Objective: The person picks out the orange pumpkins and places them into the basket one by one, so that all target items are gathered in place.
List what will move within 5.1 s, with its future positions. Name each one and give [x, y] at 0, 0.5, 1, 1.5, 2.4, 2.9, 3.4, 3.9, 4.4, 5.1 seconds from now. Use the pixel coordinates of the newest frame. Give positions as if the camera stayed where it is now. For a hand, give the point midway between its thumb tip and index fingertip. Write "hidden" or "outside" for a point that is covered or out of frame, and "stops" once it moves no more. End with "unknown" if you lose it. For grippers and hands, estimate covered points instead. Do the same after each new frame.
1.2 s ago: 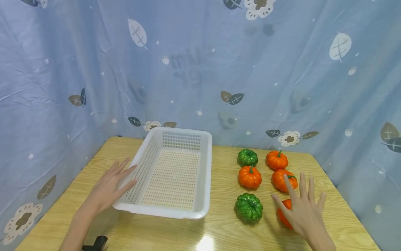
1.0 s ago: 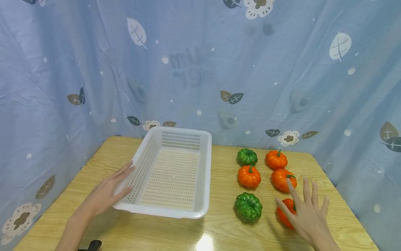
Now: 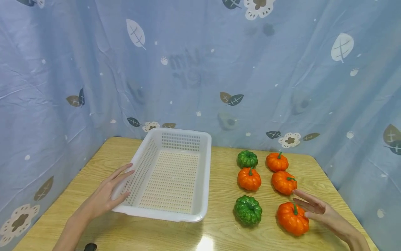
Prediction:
orange pumpkin: [293, 218] [293, 218] [292, 219] [292, 209] [274, 187] [259, 169] [240, 155] [227, 145] [211, 136] [184, 131]
right hand: [302, 202] [293, 210] [292, 215] [291, 204] [270, 181] [255, 163] [237, 149] [223, 140] [207, 132] [180, 127]

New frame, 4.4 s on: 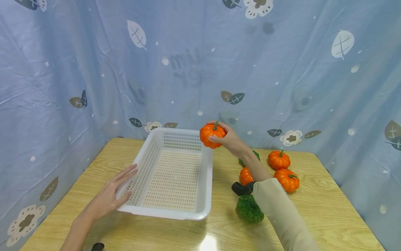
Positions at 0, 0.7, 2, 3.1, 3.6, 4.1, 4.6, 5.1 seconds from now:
orange pumpkin: [212, 135] [186, 131] [170, 142] [165, 155] stops
right hand: [209, 131] [182, 127] [168, 139] [163, 151] [166, 154] [166, 151] [170, 142] [179, 134]

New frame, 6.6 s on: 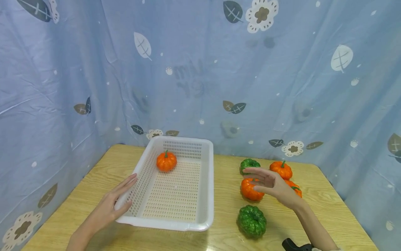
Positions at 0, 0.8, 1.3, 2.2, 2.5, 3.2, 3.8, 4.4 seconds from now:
orange pumpkin: [294, 190] [294, 190] [294, 190] [288, 201] [288, 202] [289, 202] [293, 199] [293, 194]
right hand: [252, 179] [298, 179] [291, 178] [289, 193] [289, 197] [290, 198] [293, 196] [291, 190]

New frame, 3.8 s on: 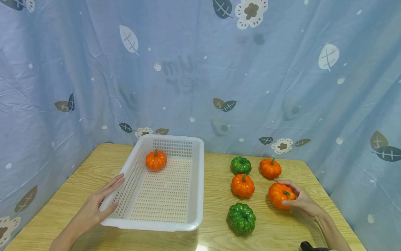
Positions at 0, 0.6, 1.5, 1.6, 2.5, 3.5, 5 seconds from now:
orange pumpkin: [282, 196] [281, 191] [249, 185] [246, 185] [194, 170] [145, 199] [140, 208]
right hand: [282, 193] [280, 187] [249, 180] [245, 180] [190, 166] [138, 198] [136, 210]

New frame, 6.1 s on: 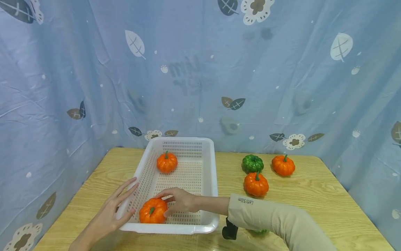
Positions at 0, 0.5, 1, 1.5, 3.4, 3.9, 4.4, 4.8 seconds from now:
orange pumpkin: [256, 185] [256, 185] [256, 185] [256, 185] hidden hidden [253, 171] [246, 156]
right hand: [158, 209] [158, 207] [174, 197] [201, 182] unknown

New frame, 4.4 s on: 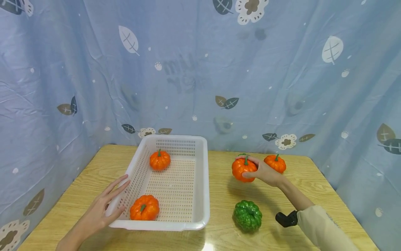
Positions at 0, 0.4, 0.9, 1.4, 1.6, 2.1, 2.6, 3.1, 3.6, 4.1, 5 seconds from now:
orange pumpkin: [244, 169] [239, 155] [213, 155] [194, 170] [188, 179] [181, 200] [180, 205] [179, 206] [180, 208] [182, 210] [183, 211]
right hand: [239, 166] [234, 152] [209, 154] [189, 172] [184, 182] [178, 204] [178, 210] [178, 211] [180, 212] [182, 215] [181, 211]

